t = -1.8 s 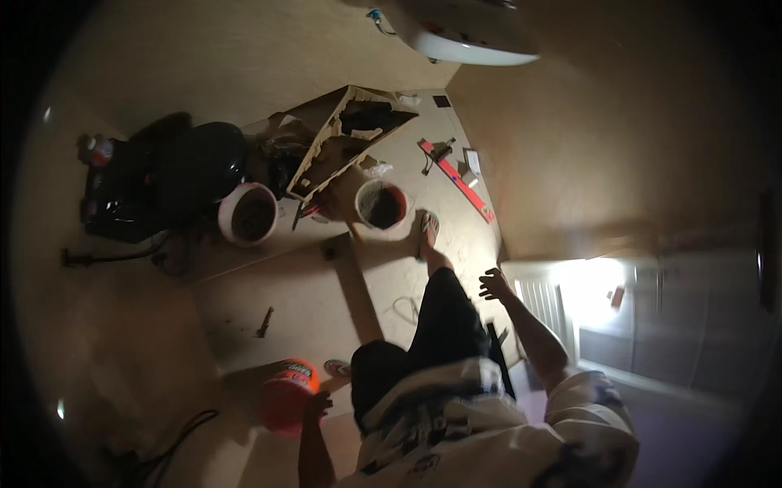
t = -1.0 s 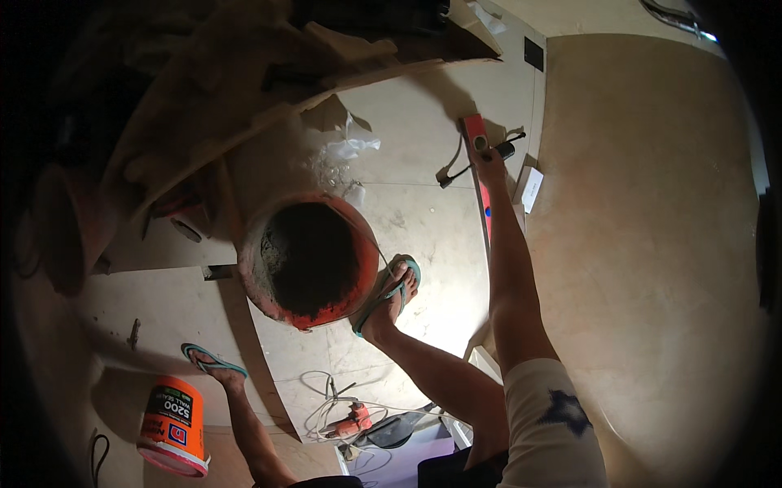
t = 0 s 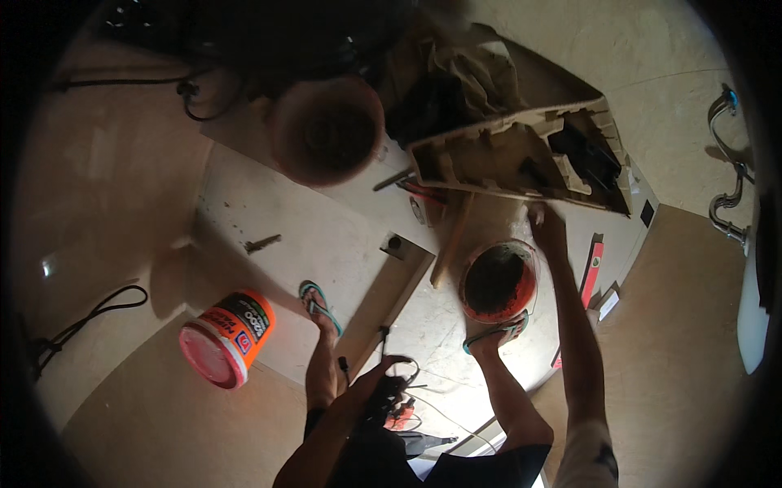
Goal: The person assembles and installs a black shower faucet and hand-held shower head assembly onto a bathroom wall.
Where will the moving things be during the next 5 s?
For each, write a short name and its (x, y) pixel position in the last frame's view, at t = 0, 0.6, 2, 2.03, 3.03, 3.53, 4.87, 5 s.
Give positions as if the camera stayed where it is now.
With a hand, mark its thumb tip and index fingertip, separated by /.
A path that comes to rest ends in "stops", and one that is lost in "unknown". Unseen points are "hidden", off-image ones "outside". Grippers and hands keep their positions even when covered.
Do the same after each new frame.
black coiled hose: (384, 393) (394, 341) outside outside outside outside outside outside
left hand: (390, 357)/(408, 360) (407, 358)/(408, 341) unknown
right hand: (530, 212)/(536, 206) (556, 142)/(565, 137) unknown

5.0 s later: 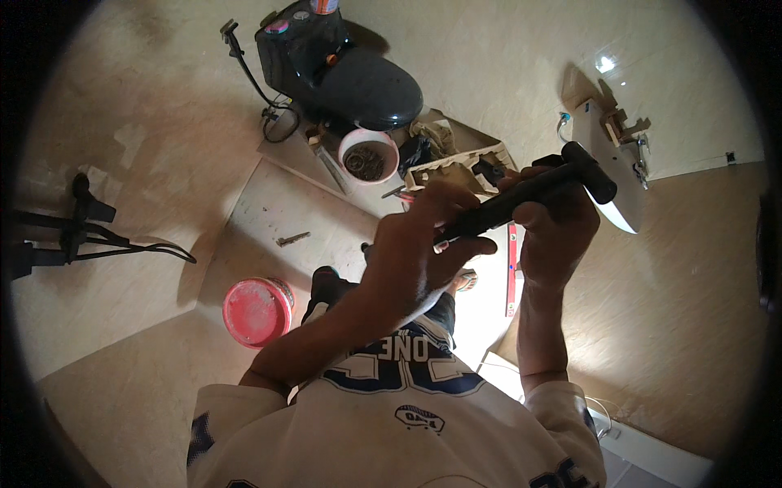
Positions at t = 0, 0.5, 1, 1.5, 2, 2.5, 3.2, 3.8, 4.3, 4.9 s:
black coiled hose: (455, 229) (485, 228) (569, 151) (554, 203) (560, 182) (505, 245) (561, 249) (488, 254) (494, 270) (455, 232)
black hand-held sprayer head: (544, 185) (574, 109) (635, 99) (691, 95) (677, 146) (658, 189) (605, 268) (610, 338) (574, 321) (560, 290)
left hand: (484, 245)/(466, 201) (583, 147)/(571, 142) unknown
right hand: (511, 204)/(528, 162) (616, 123)/(588, 95) unknown

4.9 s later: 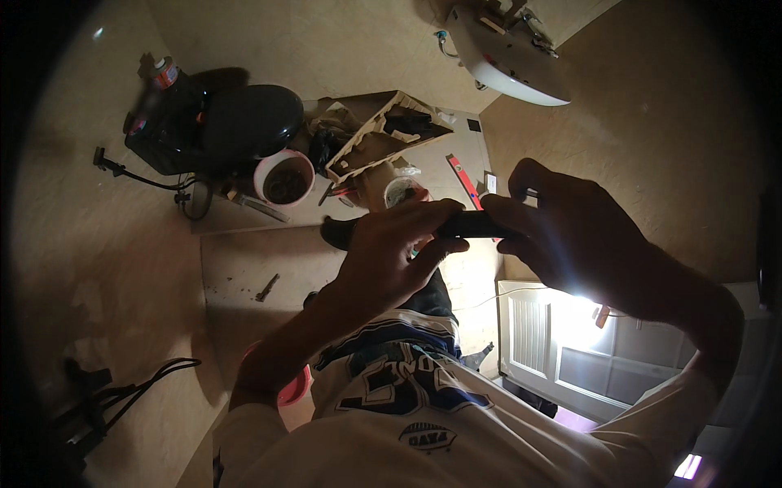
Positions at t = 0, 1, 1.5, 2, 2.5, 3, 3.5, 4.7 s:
black coiled hose: (342, 232) (406, 239) (408, 220) (398, 285) (420, 312) (413, 298) (410, 298) (415, 289)
black hand-held sprayer head: (489, 224) (552, 160) (453, 269) (442, 227) (443, 232) (454, 261) (450, 255) (448, 287)
small white washer: hidden hidden hidden (402, 202) (394, 214) (385, 228) (386, 238) (408, 268)
left hand: (457, 245)/(457, 212) (405, 251)/(429, 230) (413, 244)/(426, 199) (401, 236)/(399, 196) (384, 232)/(391, 227) (381, 236)/(385, 221) (378, 248)/(369, 237) (403, 286)/(407, 271)
right hand: (511, 246)/(493, 211) (557, 157)/(561, 137) (398, 267)/(408, 246) (391, 251)/(389, 242) (406, 283)/(385, 263) (397, 295)/(401, 275) (397, 285)/(401, 269) (410, 291)/(400, 264)

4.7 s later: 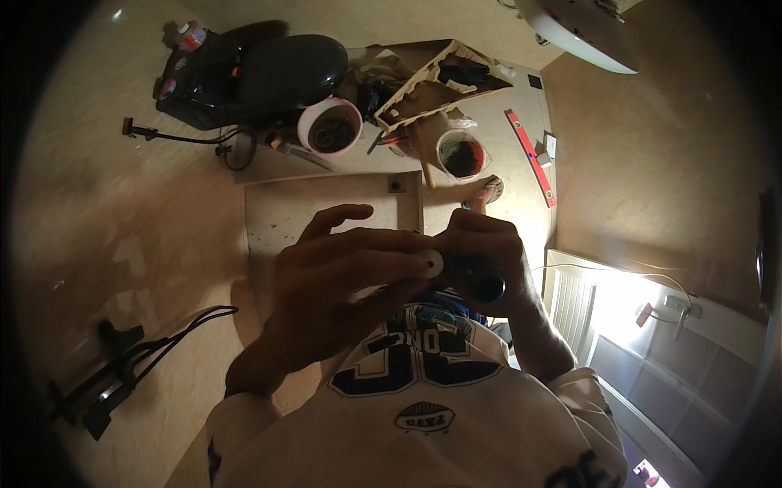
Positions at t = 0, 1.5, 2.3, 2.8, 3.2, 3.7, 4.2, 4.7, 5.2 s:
black coiled hose: (442, 278) (442, 292) (465, 259) (486, 263) (452, 256) (469, 243) (467, 248) (476, 263) (471, 254)
black hand-held sprayer head: (481, 281) (490, 300) (567, 234) (565, 240) (515, 244) (528, 237) (522, 229) (526, 243) (521, 267)
small white washer: (429, 264) (441, 279) hidden hidden hidden hidden (457, 166) (462, 189) (493, 228)
left hand: (422, 282)/(425, 269) (442, 302)/(444, 261) (405, 212)/(432, 217) (430, 274)/(438, 275) (397, 188)/(425, 177) (427, 178)/(424, 164) (442, 167)/(437, 148) (442, 201)/(435, 163) (460, 246)/(496, 228)
right hand: (438, 278)/(427, 248) (436, 272)/(430, 245) (523, 231)/(526, 222) (530, 244)/(532, 237) (465, 246)/(472, 240) (465, 240)/(470, 216) (466, 235)/(463, 211) (467, 252)/(470, 228) (478, 263)/(480, 241)

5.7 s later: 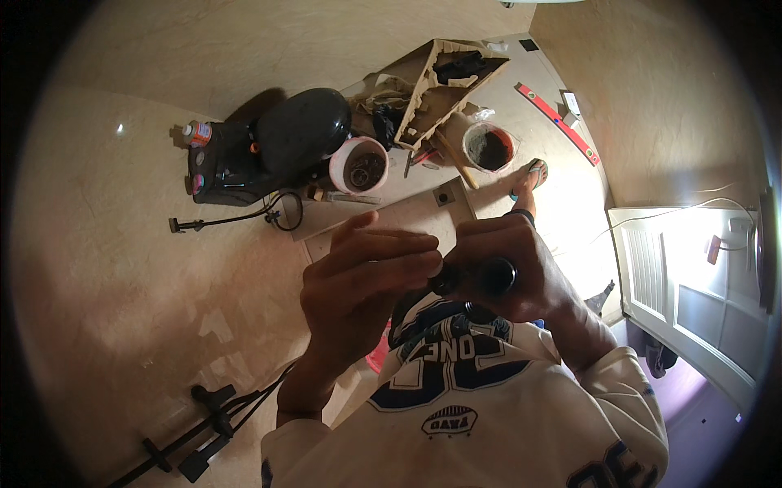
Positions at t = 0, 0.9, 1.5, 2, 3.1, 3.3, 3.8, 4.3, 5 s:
black coiled hose: (445, 283) (460, 312) (461, 317) (468, 324) (411, 198) (396, 267) (449, 341) (478, 303) (468, 291)
black hand-held sprayer head: (494, 276) (505, 266) (505, 215) (490, 209) (417, 272) (446, 258) (459, 272) (475, 290) (474, 235)
small white washer: (434, 249) (436, 254) (434, 209) (429, 203) hidden hidden (384, 359) (444, 313) (445, 246)
left hand: (423, 274)/(431, 263) (431, 278)/(383, 205) (419, 257)/(398, 190) (432, 245)/(396, 171) (314, 118)/(321, 116) (356, 181)/(357, 177) (485, 245)/(474, 231) (493, 251)/(485, 224) (461, 244)/(450, 233)
right hand: (456, 294)/(450, 272) (441, 292)/(441, 270) (447, 265)/(441, 258) (454, 256)/(436, 253) (411, 246)/(393, 257) (438, 276)/(427, 283) (432, 351)/(401, 335) (450, 311)/(435, 300) (450, 286)/(440, 275)

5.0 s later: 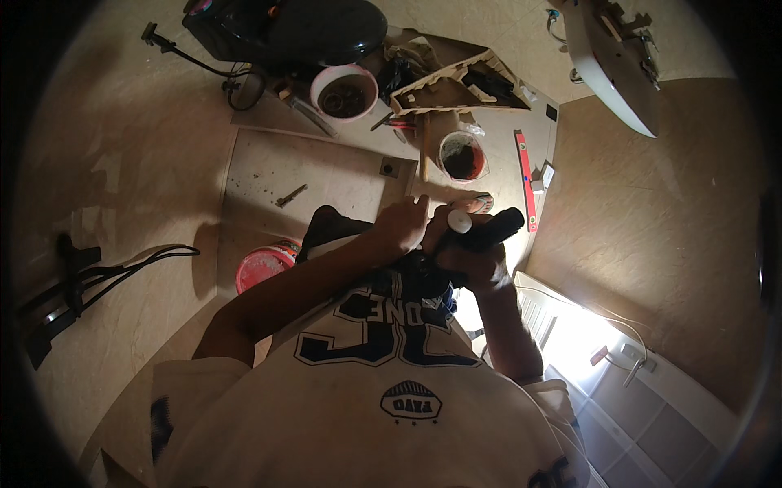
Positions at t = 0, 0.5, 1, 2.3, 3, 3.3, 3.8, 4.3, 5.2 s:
black coiled hose: (425, 271) (421, 205) (459, 175) (678, 145) (604, 132) (458, 42) (435, 114) (434, 154) (403, 198)
black hand-held sprayer head: (494, 229) (461, 273) (551, 230) (734, 185) (725, 177) (710, 191) (686, 236) (687, 192) (658, 230)
small white washer: (459, 221) (429, 263) (486, 142) hidden hidden hidden hidden hidden hidden
left hand: (427, 223)/(421, 207) (421, 148)/(422, 124) (490, 178)/(469, 83) (671, 187)/(691, 92) (634, 190)/(635, 130) (632, 176)/(651, 109) (606, 213)/(649, 156) (591, 203)/(594, 156) (570, 236)/(580, 217)
right hand: (441, 260)/(433, 243) (431, 270)/(430, 251) (489, 211)/(517, 131) (694, 245)/(737, 167) (721, 198)/(736, 146) (697, 215)/(707, 163) (678, 233)/(685, 223) (711, 192)/(713, 111) (668, 295)/(689, 221)

